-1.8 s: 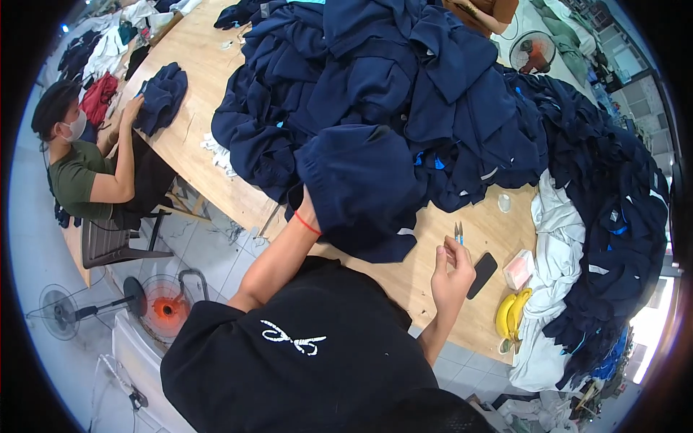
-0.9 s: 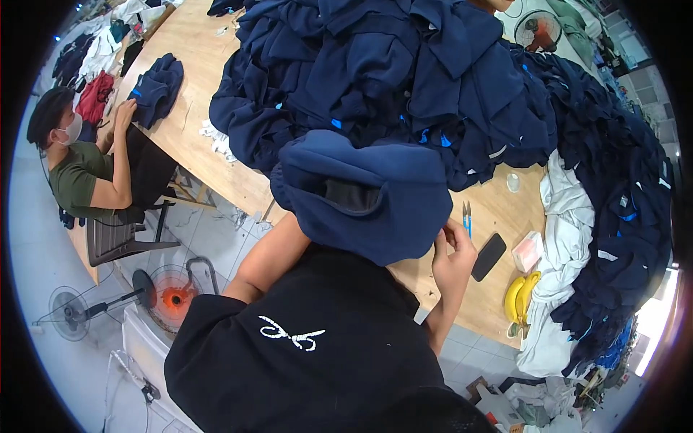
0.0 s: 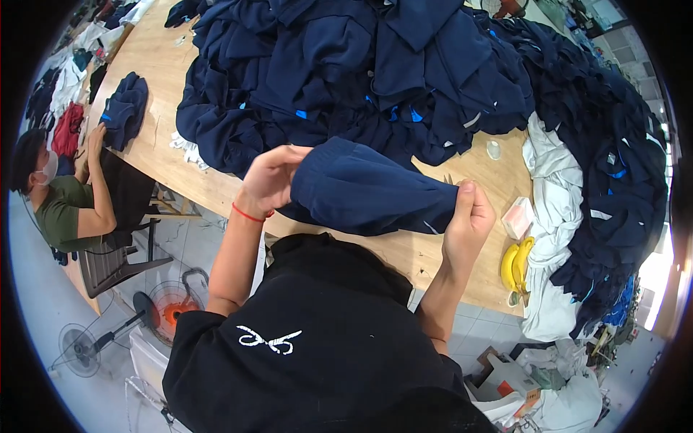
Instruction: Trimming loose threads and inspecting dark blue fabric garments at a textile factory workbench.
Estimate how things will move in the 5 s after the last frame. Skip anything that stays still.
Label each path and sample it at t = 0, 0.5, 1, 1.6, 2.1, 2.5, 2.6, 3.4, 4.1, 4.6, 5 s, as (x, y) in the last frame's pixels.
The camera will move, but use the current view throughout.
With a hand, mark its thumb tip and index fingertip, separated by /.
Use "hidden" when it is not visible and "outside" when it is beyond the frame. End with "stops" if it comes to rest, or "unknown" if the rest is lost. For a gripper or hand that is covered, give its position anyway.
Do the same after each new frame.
navy shorts with white trim: (368, 189) (367, 180) (375, 186) (376, 189) (364, 195) (367, 180) (363, 191) (389, 177) (387, 177) (364, 181) (360, 175)
left hand: (298, 160)/(327, 158) (297, 127)/(318, 133) (320, 138)/(342, 151) (348, 190)/(344, 188) (300, 165)/(305, 169) (250, 132)/(255, 139) (233, 140)/(230, 157) (217, 129)/(275, 110) (208, 140)/(269, 117) (293, 136)/(292, 130) (360, 203)/(365, 215)
right hand: (465, 180)/(454, 200) (462, 181)/(456, 202) (478, 181)/(466, 201) (427, 193)/(433, 189) (426, 178)/(420, 181) (514, 202)/(506, 197) (531, 213)/(522, 210) (537, 219)/(521, 198) (542, 223)/(522, 202) (447, 181)/(439, 178) (444, 176)/(431, 174)

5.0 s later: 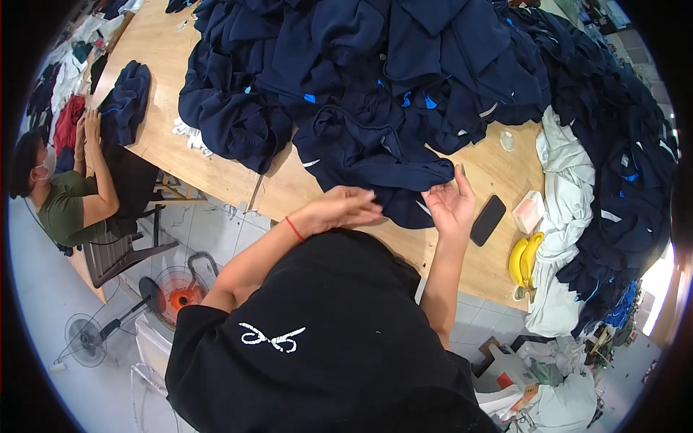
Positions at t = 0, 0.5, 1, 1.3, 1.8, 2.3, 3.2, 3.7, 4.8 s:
navy shorts with white trim: (370, 162) (391, 164) (375, 161) (373, 159) (377, 159) (373, 154) (376, 169) (373, 157) (360, 167)
blue-handled thread snips: (462, 170) (462, 170) (462, 170) (462, 170) (462, 170) (462, 170) (463, 185) (401, 185) (400, 159)
left hand: (370, 192)/(375, 203) (372, 158)/(384, 142) (383, 198)/(386, 175) (388, 194)/(393, 171) (380, 180)/(381, 153) (366, 167)/(346, 144) (355, 162)/(348, 159) (370, 179)/(362, 174) (336, 120)/(329, 108)
right hand: (457, 166)/(444, 164) (456, 185)/(475, 170) (402, 192)/(417, 189) (403, 185)/(416, 184) (404, 195)/(432, 162) (376, 184)/(384, 184) (465, 192)/(470, 186) (402, 191)/(406, 187) (384, 162)/(393, 163)

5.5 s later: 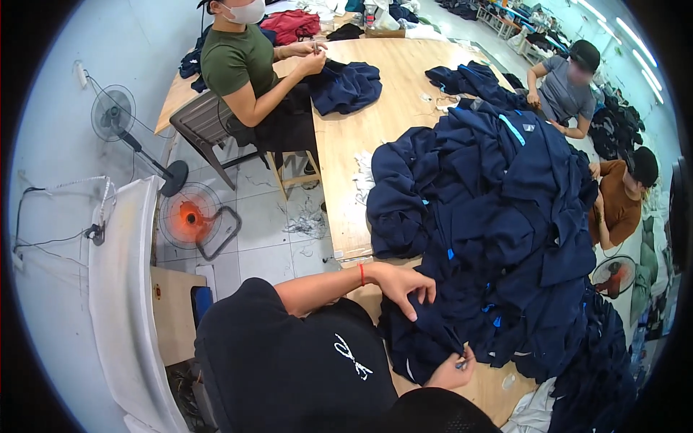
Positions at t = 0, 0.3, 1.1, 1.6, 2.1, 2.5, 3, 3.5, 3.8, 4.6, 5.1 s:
navy shorts with white trim: (424, 336) (437, 337) (441, 324) (441, 330) (458, 321) (462, 324) (452, 328) (448, 345) (454, 351) (431, 321) (421, 330)
blue-handled thread snips: (461, 363) (479, 374) (475, 382) (474, 383) (466, 408) (469, 414) (471, 394) (469, 380) (484, 393) (484, 405) (457, 391)
left hand: (412, 319)/(430, 301) (421, 319)/(435, 311) (435, 285)/(448, 273) (431, 283)/(441, 268) (438, 242)/(444, 228) (437, 243)/(443, 224) (418, 286)/(432, 275) (458, 343)/(475, 329) (453, 307)/(441, 313) (430, 227)/(430, 221) (452, 344)/(449, 341)
right hand: (457, 356)/(467, 349) (483, 369)/(495, 359) (477, 378)/(493, 369) (475, 378)/(491, 367) (481, 402)/(497, 396) (488, 400)/(499, 408) (476, 388)/(492, 382) (470, 360)/(461, 368) (491, 373)/(481, 376) (495, 388)/(495, 383) (457, 379)/(457, 378)

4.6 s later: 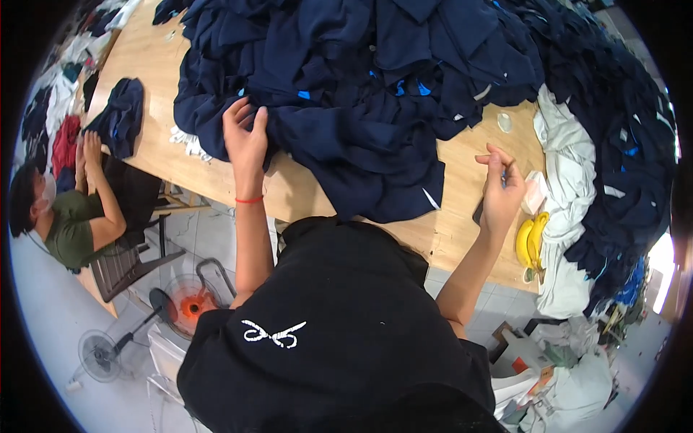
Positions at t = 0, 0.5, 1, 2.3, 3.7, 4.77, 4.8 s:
navy shorts with white trim: (363, 160) (368, 173) (405, 175) (369, 149) (382, 155) (380, 150) (376, 149)
blue-handled thread snips: (505, 176) (467, 184) (523, 210) (438, 201) (498, 206) (483, 192) (481, 191)
left hand: (256, 106)/(253, 102) (408, 156)/(403, 155) (353, 121)/(371, 88) (344, 172)/(353, 158) (260, 115)/(285, 107) (323, 123)/(321, 90) (333, 121)/(321, 85)
right hand: (495, 154)/(490, 148) (453, 174)/(453, 173) (502, 194)/(505, 192) (425, 195)/(436, 184) (498, 191)/(497, 188) (478, 191)/(476, 185) (473, 192)/(470, 185)

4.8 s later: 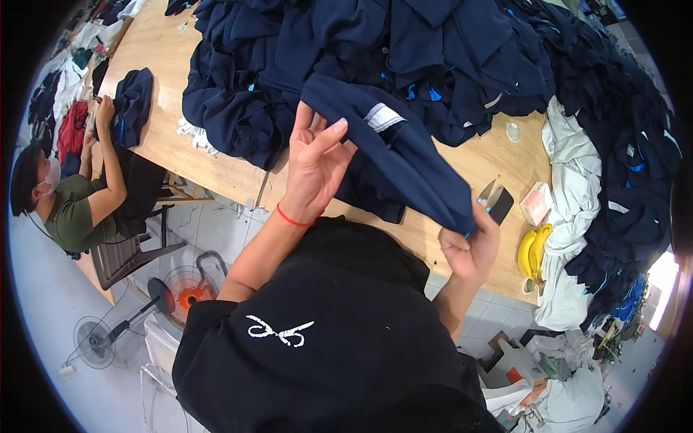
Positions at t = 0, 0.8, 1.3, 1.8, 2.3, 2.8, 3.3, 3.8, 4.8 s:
navy shorts with white trim: (384, 152) (375, 138) (376, 133) (378, 133) (365, 152) (369, 147) (370, 147) (378, 147) (379, 143)
blue-handled thread snips: (487, 199) (420, 185) (411, 184) (408, 179) (463, 189) (411, 197) (460, 175) (425, 180) (414, 181)
left hand: (342, 122)/(332, 85) (382, 161)/(353, 89) (383, 161)/(370, 97) (382, 165)/(376, 100) (331, 142)/(337, 134) (386, 163)/(373, 153) (369, 140)/(367, 148) (381, 145)/(385, 126) (398, 175)/(398, 157)
right hand: (479, 200)/(477, 193) (405, 191)/(420, 177) (398, 189)/(411, 181) (403, 186)/(411, 179) (449, 180)/(448, 184) (387, 189)/(394, 178) (439, 164)/(438, 159) (416, 188)/(421, 176) (409, 192)/(418, 190)

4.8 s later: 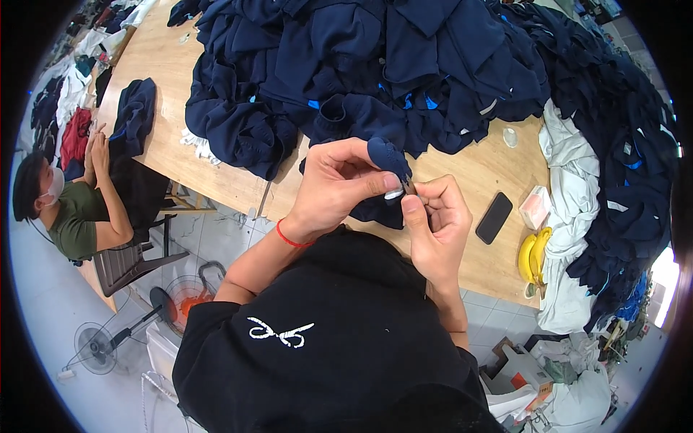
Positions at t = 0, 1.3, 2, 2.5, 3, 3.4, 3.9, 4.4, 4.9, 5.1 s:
navy shorts with white trim: (374, 152) (387, 167) (380, 158) (380, 155) (390, 170) (387, 157) (363, 162) (355, 162) (360, 157) (355, 155)
blue-handled thread snips: (409, 187) (444, 208) (437, 210) (474, 204) (484, 191) (461, 194) (443, 175) (424, 154) (426, 162) (442, 157)
left hand: (393, 181)/(392, 165) (340, 176)/(340, 167) (351, 201)/(348, 188) (301, 139)/(312, 140) (306, 131)/(336, 136) (332, 150)/(344, 112) (348, 182)/(344, 120) (332, 191)/(333, 120) (344, 191)/(330, 112) (343, 189)/(325, 110)
right hand: (404, 198)/(413, 196) (430, 203)/(434, 195) (417, 200)/(422, 198) (459, 199)/(467, 193) (478, 190)/(466, 173) (448, 186)/(443, 163) (420, 165)/(413, 151) (395, 149)/(389, 154) (398, 156)/(402, 162) (413, 147)/(420, 137)

